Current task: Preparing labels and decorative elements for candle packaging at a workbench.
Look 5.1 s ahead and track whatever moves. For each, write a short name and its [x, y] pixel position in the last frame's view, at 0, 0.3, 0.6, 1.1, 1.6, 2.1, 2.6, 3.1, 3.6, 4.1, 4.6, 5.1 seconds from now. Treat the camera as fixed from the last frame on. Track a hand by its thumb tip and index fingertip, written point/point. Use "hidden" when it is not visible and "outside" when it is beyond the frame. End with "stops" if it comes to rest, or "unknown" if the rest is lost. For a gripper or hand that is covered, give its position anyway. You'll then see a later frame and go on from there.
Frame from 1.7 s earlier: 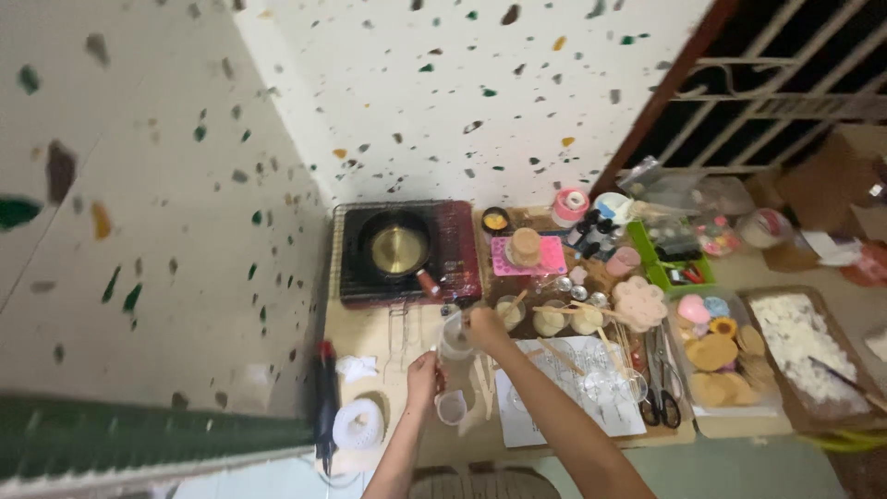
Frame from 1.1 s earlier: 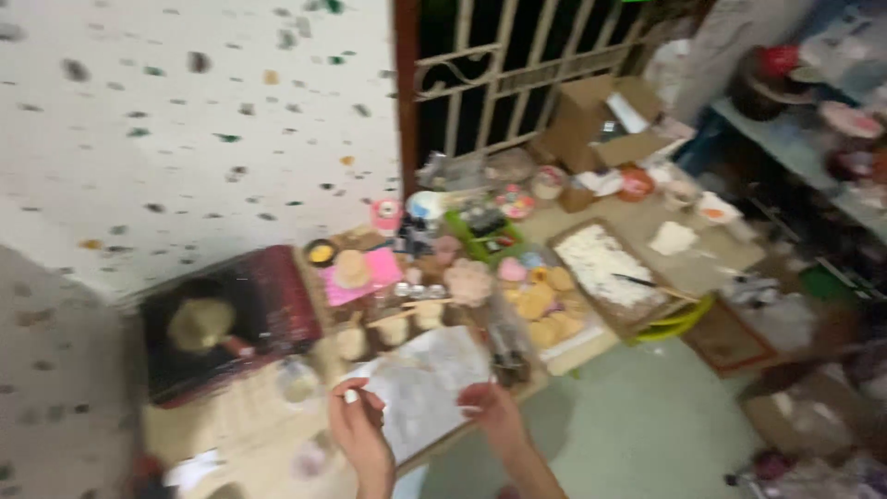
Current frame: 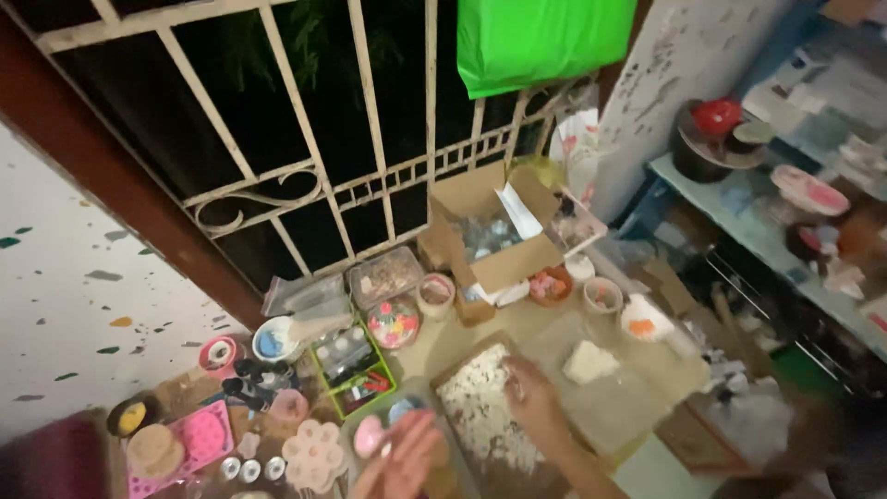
small clear tub of white stickers: hidden hidden hidden hidden hidden hidden [457, 199] [476, 190] [453, 314] [441, 387] [426, 419] [417, 420]
right hand: [510, 379]/[507, 356] [519, 232]/[519, 234] [466, 211]/[469, 214] [466, 240]/[463, 239] [499, 189]/[500, 185] [476, 208]/[473, 204] [472, 213]/[468, 210] [501, 209]/[495, 202] [490, 332]/[482, 316] [431, 301]/[428, 296] [427, 403]/[411, 396] [419, 420]/[419, 408]

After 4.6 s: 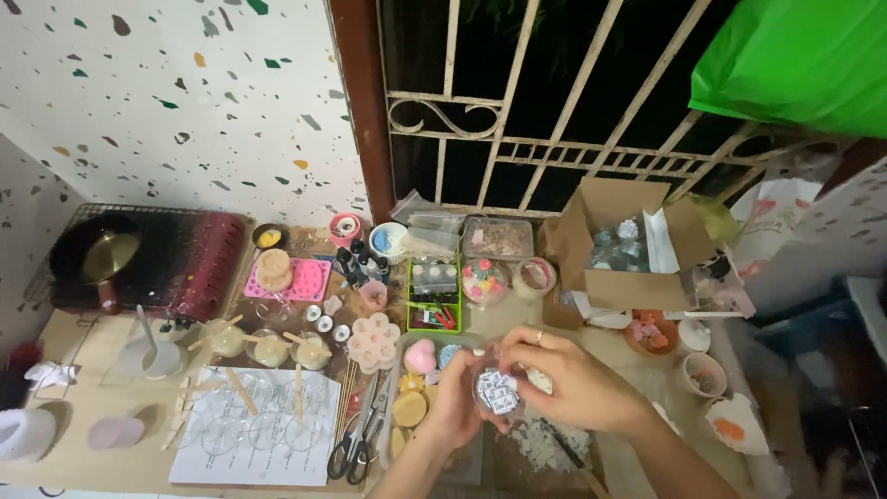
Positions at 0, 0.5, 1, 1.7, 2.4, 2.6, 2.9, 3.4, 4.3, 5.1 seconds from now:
small clear tub of white stickers: [496, 391] [486, 385] [476, 382] [468, 382] [461, 377] [457, 376] [444, 374] [446, 373] [465, 383] [473, 383]
small cluster of white stickers: hidden hidden hidden hidden hidden [474, 355] [485, 332] [478, 346] [480, 394] [494, 371]
left hand: [475, 352]/[510, 354] [474, 341]/[505, 365] [460, 338]/[493, 359] [453, 339]/[482, 353] [448, 336]/[476, 353] [441, 337]/[468, 352] [421, 334]/[452, 350] [423, 334]/[456, 349] [454, 345]/[477, 357] [463, 344]/[487, 359]
right hand: [515, 381]/[505, 367] [498, 390]/[503, 380] [493, 361]/[493, 359] [478, 396]/[463, 370] [479, 388]/[481, 379] [482, 361]/[481, 356] [493, 337]/[491, 326] [486, 352]/[480, 335] [484, 401]/[481, 388] [494, 384]/[485, 373]

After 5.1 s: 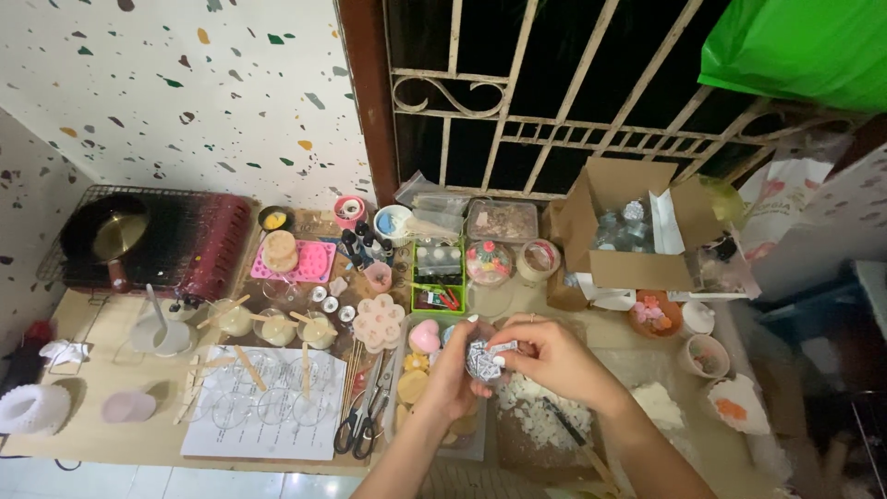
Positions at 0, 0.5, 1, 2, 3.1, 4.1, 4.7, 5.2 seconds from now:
small clear tub of white stickers: [482, 359] [482, 357] [485, 355] [512, 354] [583, 201] hidden hidden hidden
small cluster of white stickers: [503, 347] [514, 339] [509, 330] hidden [674, 340] [613, 286] [309, 464] [334, 426]
left hand: [472, 320]/[496, 335] [472, 317]/[498, 337] [468, 311]/[507, 332] [506, 328]/[524, 331] [591, 215]/[589, 212] [602, 279]/[601, 259] [287, 465]/[293, 454] [141, 492]/[144, 483]
right hand: [503, 359]/[494, 348] [505, 351]/[503, 344] [507, 343]/[498, 330] [537, 372]/[531, 361] [680, 348]/[677, 342] [611, 292]/[603, 282] [340, 448]/[334, 438] [338, 431]/[334, 419]

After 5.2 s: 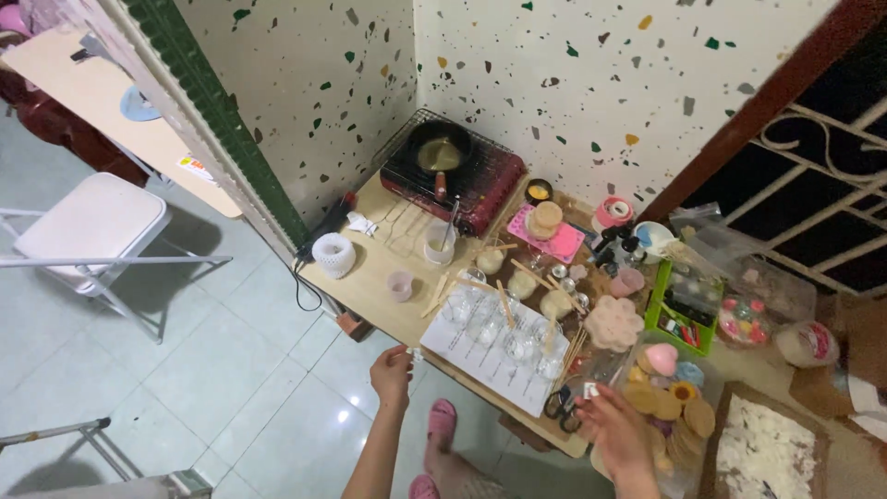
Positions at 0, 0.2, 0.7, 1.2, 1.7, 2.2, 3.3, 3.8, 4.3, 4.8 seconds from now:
small cluster of white stickers: [590, 391] [592, 355] [559, 310] [544, 285] [530, 270] [534, 289] [541, 298] [537, 302] [535, 305] [534, 310]
single small white sticker: [414, 353] [410, 331] [408, 321] [416, 315] [427, 306] stops
left hand: [410, 353]/[410, 347] [399, 330]/[400, 327] [403, 316]/[404, 313] [430, 294]/[434, 293] [524, 265]/[532, 263] [526, 283]/[533, 281] [532, 293]/[543, 290] [531, 294]/[539, 292] [526, 300]/[535, 295] [526, 303]/[533, 297]
right hand: [597, 397]/[589, 385] [597, 364]/[592, 355] [568, 315]/[567, 309] [553, 293]/[559, 287] [542, 279]/[547, 271] [539, 293]/[542, 285] [550, 307]/[542, 304] [543, 306]/[538, 306] [544, 312]/[540, 310] [537, 317]/[537, 314]

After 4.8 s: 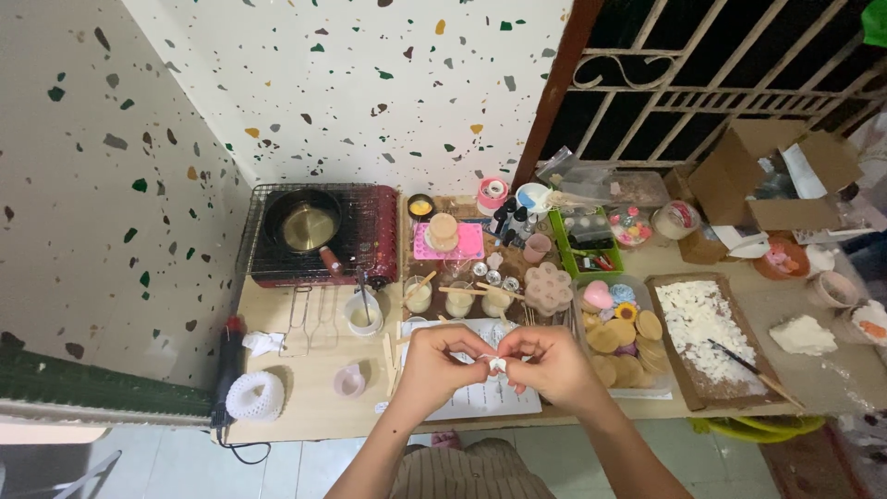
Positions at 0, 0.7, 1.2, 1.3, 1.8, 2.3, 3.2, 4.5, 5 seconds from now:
small cluster of white stickers: [496, 365] [343, 335] [281, 353] [278, 353] [258, 346] [227, 354] [206, 357] hidden [306, 427]
clear glass cup: [490, 363] [490, 363] [491, 366] [492, 369] [497, 367] [512, 382] [570, 348] [643, 266] [637, 267]
left hand: [488, 366]/[490, 356] [341, 342]/[341, 328] [276, 358]/[276, 349] [271, 359]/[271, 350] [253, 350]/[252, 343] [224, 354]/[223, 347] [201, 357]/[202, 356] [254, 400]/[258, 407] [311, 429]/[306, 430]
right hand: [501, 366]/[497, 362] [520, 390]/[517, 367] [491, 390]/[494, 381] [493, 389]/[496, 382] [496, 390]/[499, 383] [514, 404]/[518, 398] [584, 369]/[585, 361] [647, 285]/[644, 278] [645, 285]/[644, 279]

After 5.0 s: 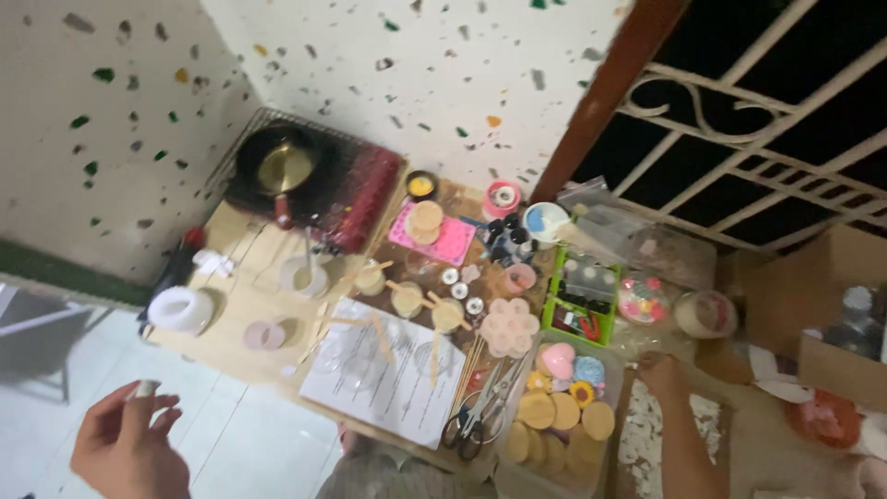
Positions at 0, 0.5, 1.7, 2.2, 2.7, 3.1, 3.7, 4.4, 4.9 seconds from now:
small cluster of white stickers: [144, 388] [122, 357] hidden hidden hidden [226, 333] [230, 320] [304, 341] [318, 389]
clear glass cup: [369, 374] [369, 374] [751, 378] [685, 354] [681, 359] hidden hidden hidden hidden
left hand: [148, 392]/[143, 391] [115, 362]/[110, 357] [232, 298]/[243, 305] unknown
right hand: [639, 364]/[642, 357] [403, 419]/[400, 390] [738, 400]/[739, 395] [706, 379]/[706, 374] [694, 380]/[698, 384] [643, 389]/[647, 376] [355, 392]/[352, 369] [362, 395]/[362, 373] [331, 396]/[330, 386]

